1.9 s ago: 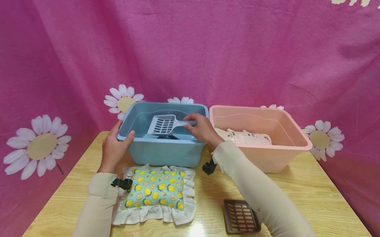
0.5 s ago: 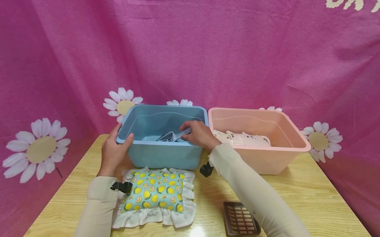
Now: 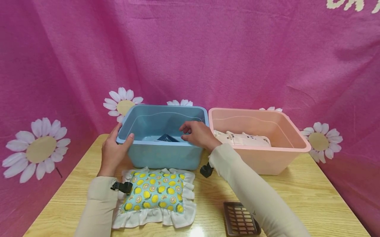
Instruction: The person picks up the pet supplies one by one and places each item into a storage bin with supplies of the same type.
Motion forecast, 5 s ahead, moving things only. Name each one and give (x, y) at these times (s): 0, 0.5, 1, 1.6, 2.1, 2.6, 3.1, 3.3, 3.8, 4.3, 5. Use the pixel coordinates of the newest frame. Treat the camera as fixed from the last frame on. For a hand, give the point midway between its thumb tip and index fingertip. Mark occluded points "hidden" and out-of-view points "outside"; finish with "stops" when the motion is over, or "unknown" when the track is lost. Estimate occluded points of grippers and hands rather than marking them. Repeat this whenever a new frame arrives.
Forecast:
right hand: (183, 133) (184, 133) (184, 133) (185, 132) (203, 153) (226, 171) (241, 180) (245, 182) (248, 185) (256, 189) (264, 201)

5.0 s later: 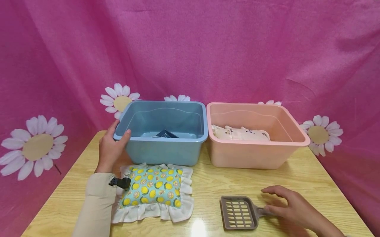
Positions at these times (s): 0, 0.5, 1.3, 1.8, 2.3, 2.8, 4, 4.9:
right hand: (262, 196) (263, 198) (264, 199) (265, 201) (266, 201) (268, 202) (266, 206) (265, 206)

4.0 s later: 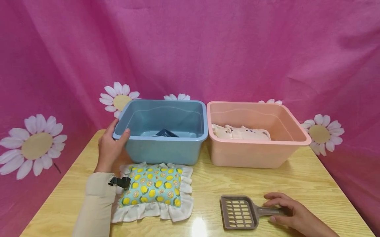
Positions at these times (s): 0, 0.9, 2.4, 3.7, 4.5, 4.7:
brown litter scoop: (248, 212) (248, 212) (247, 202) (241, 180) (240, 167) (241, 165)
right hand: (266, 206) (265, 206) (263, 198) (260, 181) (260, 170) (261, 167)

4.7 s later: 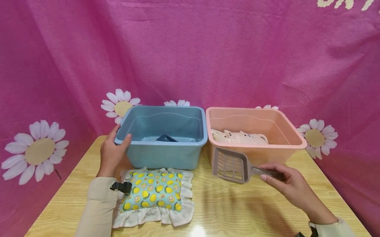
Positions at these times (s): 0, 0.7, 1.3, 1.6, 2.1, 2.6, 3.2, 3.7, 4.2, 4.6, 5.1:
brown litter scoop: (240, 168) (238, 162) (232, 154) (232, 153) (231, 152) (224, 146) (210, 136) (201, 129) (193, 126) (187, 123) (181, 121)
right hand: (260, 170) (258, 165) (252, 158) (251, 159) (249, 158) (245, 149) (230, 138) (221, 133) (212, 131) (206, 127) (199, 124)

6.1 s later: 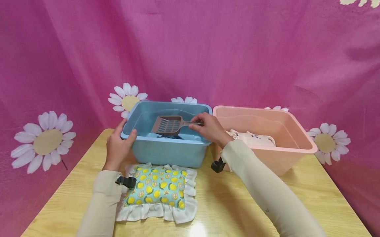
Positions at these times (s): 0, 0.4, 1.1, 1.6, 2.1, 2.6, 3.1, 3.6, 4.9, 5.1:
brown litter scoop: (175, 124) (176, 129) (176, 133) (175, 134) (172, 136) stops
right hand: (193, 125) (191, 127) (189, 132) (188, 133) (187, 131) (187, 126) (189, 122) (187, 126) (170, 163) (170, 165)

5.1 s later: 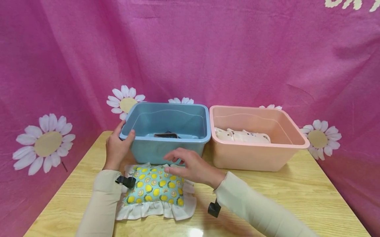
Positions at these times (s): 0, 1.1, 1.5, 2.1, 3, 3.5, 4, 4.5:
lemon-print ruffled pillow: (156, 187) (156, 187) (156, 187) (156, 186) (157, 185) (156, 184) (162, 188) (171, 191)
right hand: (168, 164) (162, 181) (160, 181) (157, 184) (159, 185) (160, 185) (167, 188) (176, 191)

